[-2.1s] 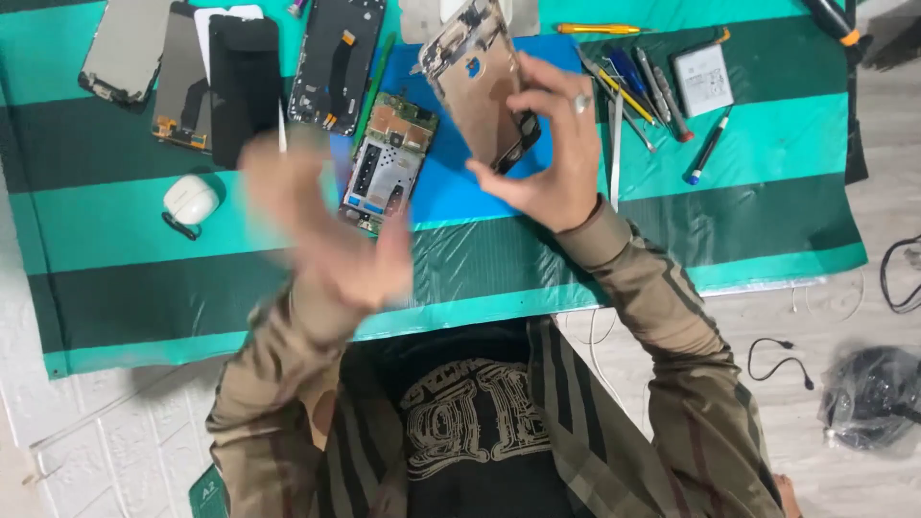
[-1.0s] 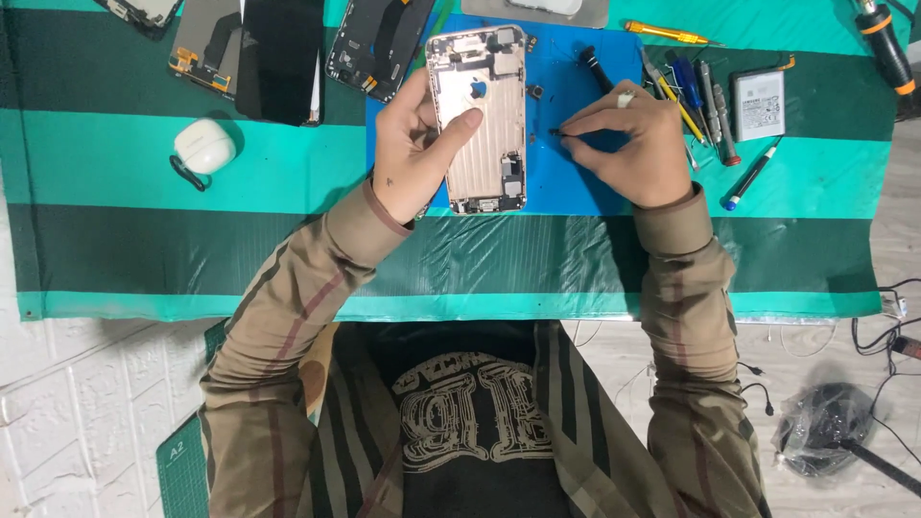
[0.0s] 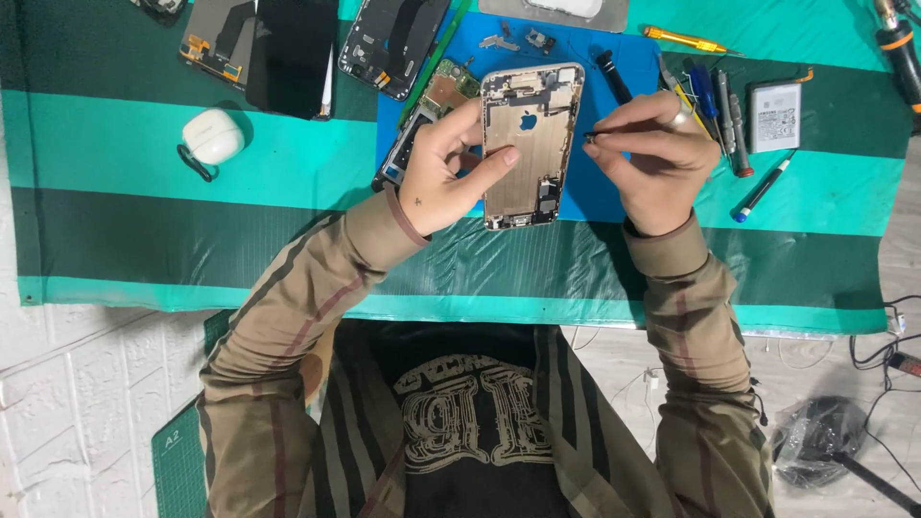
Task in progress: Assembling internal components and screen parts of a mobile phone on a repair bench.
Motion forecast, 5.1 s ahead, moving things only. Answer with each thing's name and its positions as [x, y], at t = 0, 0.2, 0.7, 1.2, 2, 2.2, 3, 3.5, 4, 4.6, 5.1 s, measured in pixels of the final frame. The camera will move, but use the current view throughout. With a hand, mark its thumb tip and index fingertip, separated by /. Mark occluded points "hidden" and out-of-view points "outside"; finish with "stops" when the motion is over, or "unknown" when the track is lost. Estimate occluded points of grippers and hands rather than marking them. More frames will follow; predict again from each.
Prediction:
gold iPhone rear housing: [527, 145] [531, 149] [530, 153] [537, 160] [539, 160] [540, 161] [543, 166] stops
small black phone component: [591, 137] [603, 141] [604, 149] [602, 141] [614, 127] [618, 128] [602, 157] [596, 168] [597, 153] [608, 131] [607, 134]
left hand: [515, 155]/[519, 105] [511, 155]/[518, 110] [509, 160]/[514, 118] [521, 167]/[525, 121] [515, 166]/[519, 127] [525, 170]/[524, 123] [524, 169]/[532, 133] [526, 170]/[537, 135] [524, 170]/[530, 128] [532, 171]/[539, 120] [532, 171]/[538, 121]
right hand: [587, 138]/[599, 139] [598, 137]/[602, 151] [605, 153]/[597, 167] [605, 139]/[610, 125] [604, 134]/[627, 107] [611, 139]/[614, 115] [576, 164]/[611, 149] [569, 178]/[611, 170] [583, 161]/[603, 154] [595, 142]/[615, 126] [602, 136]/[615, 130]

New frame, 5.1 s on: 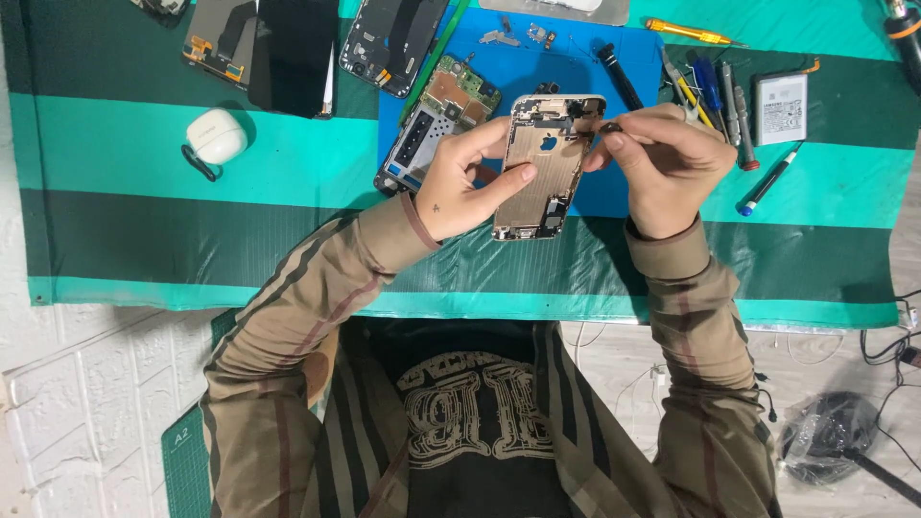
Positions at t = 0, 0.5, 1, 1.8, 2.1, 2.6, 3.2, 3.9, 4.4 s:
gold iPhone rear housing: [545, 165] [545, 162] [537, 162] [520, 140] [505, 115] [498, 102] [490, 93] [507, 128] [514, 141]
small black phone component: [610, 128] [625, 117] [649, 102] [651, 103] [645, 100] [641, 104] [626, 108] [545, 166] [554, 169]
left hand: [534, 166]/[540, 115] [532, 168]/[532, 116] [521, 151]/[535, 112] [502, 131]/[496, 142] [484, 123]/[484, 85] [477, 125]/[469, 113] [471, 124]/[439, 62] [490, 153]/[500, 146] [494, 152]/[507, 142]
right hand: [605, 130]/[618, 123] [626, 120]/[631, 119] [653, 110]/[647, 105] [655, 110]/[650, 105] [653, 111]/[646, 105] [650, 112]/[644, 109] [635, 113]/[633, 115] [551, 167]/[553, 170] [559, 171]/[559, 174]

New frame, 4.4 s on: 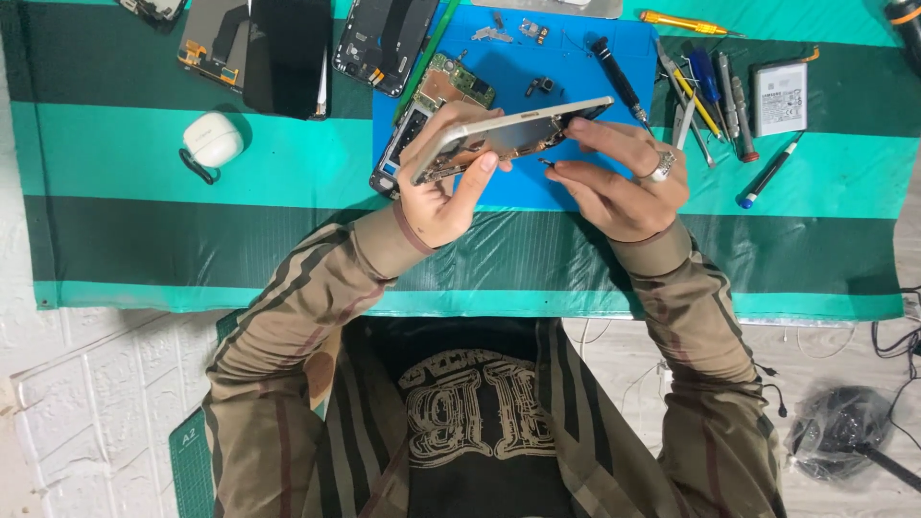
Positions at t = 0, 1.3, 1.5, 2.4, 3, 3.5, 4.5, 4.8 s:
gold iPhone rear housing: [507, 137] [490, 110] [488, 110] [488, 113] [484, 95] [454, 94] [424, 109] [417, 103]
small black phone component: [548, 164] [545, 166] [545, 169] [545, 162] [546, 163] [533, 173] [500, 209] [503, 215]
left hand: [486, 149]/[499, 138] [458, 134]/[463, 124] [460, 133]/[462, 118] [467, 141]/[471, 126] [457, 111]/[427, 50] [491, 137]/[411, 64] [489, 142]/[375, 61] [490, 154]/[367, 72]
right hand: [553, 167]/[554, 170] [552, 172]/[548, 172] [553, 170]/[548, 176] [547, 162]/[553, 168] [548, 169]/[560, 164] [537, 179]/[545, 172] [503, 210]/[510, 213] [507, 225]/[510, 214]

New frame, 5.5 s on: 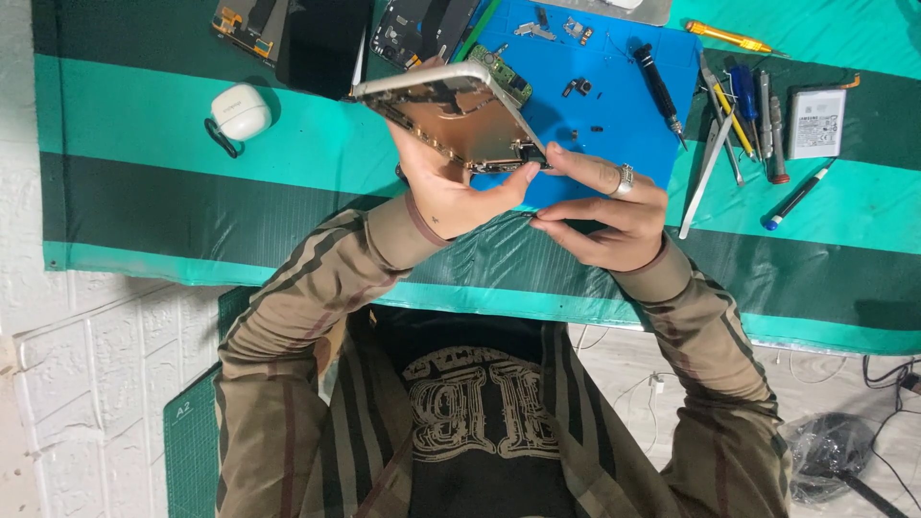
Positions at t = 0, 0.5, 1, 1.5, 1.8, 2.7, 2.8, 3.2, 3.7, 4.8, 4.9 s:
gold iPhone rear housing: [455, 119] [466, 93] [470, 88] [471, 86] [470, 84] [516, 70] [521, 65] [511, 43] [496, 52] [499, 48] [503, 42]
small black phone component: [534, 216] [534, 222] [535, 219] [536, 217] [535, 217] [564, 183] [571, 179] [592, 157] [589, 153] [599, 150] [603, 149]
left hand: [528, 166]/[408, 74] [523, 161]/[420, 47] [518, 155]/[422, 46] [510, 153]/[425, 48] [523, 144]/[428, 39] [523, 144]/[453, 28] [530, 160]/[455, 30] [532, 143]/[442, 37] [545, 157]/[496, 63] [532, 131]/[488, 148] [530, 133]/[494, 145]
right hand: [538, 224]/[541, 215] [536, 229]/[540, 221] [537, 227]/[541, 218] [538, 224]/[544, 216] [538, 223]/[543, 216] [576, 191]/[580, 175] [580, 186]/[589, 170] [595, 159]/[601, 156] [594, 160]/[600, 159] [603, 154]/[611, 152] [607, 153]/[614, 149]

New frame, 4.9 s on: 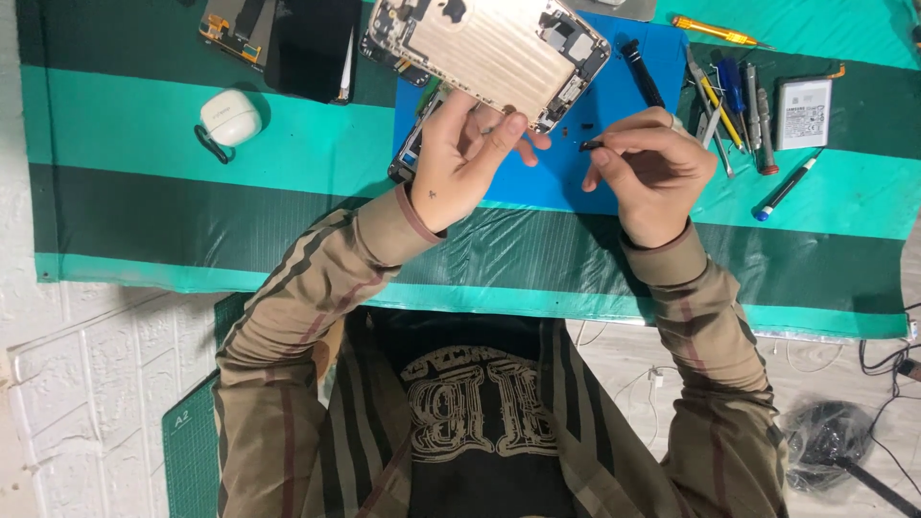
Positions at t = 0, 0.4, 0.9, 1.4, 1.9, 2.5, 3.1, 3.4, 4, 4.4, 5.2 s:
gold iPhone rear housing: [488, 42] [502, 38] [514, 48] [551, 54] [578, 64] [577, 61] [596, 78] [594, 90] [595, 135] stops
small black phone component: [591, 145] [587, 141] [586, 141] [570, 149] [556, 152] [563, 148] [598, 131] [568, 149] [528, 178] stops
left hand: [518, 131]/[483, 144] [512, 119]/[516, 57] [512, 128]/[518, 62] [521, 127]/[534, 74] [531, 138]/[540, 77] [527, 132]/[539, 71] [517, 116]/[545, 87] [518, 114]/[546, 94] [539, 142]/[569, 132] [539, 145]/[571, 141] [534, 141]/[564, 145]
right hand: [595, 149]/[603, 145] [597, 141]/[598, 139] [592, 141]/[596, 142] [581, 151]/[581, 154] [566, 150]/[568, 148] [575, 145]/[577, 143] [616, 134]/[612, 130] [588, 165]/[573, 152] [538, 173]/[532, 170] stops

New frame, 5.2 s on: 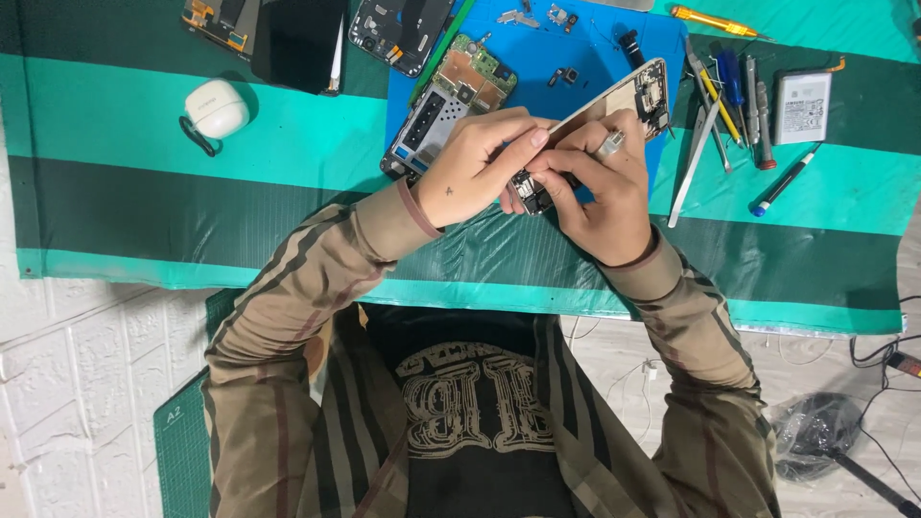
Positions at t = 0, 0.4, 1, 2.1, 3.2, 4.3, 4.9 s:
gold iPhone rear housing: [590, 132] [592, 133] [631, 125] [633, 128] [641, 133] [639, 141] [640, 150]
small black phone component: [528, 171] [532, 170] [568, 150] [559, 149] stops
left hand: [533, 134]/[563, 138] [546, 141]/[573, 131] [554, 168]/[579, 101] [552, 158]/[587, 113] [550, 152]/[598, 122] [543, 157]/[581, 124] [552, 161]/[592, 119]
right hand: [536, 163]/[531, 163] [540, 161]/[538, 160] [580, 147]/[575, 143] [575, 143]/[566, 140] [570, 149]/[566, 146] [566, 151]/[560, 148] [571, 149]/[574, 148]

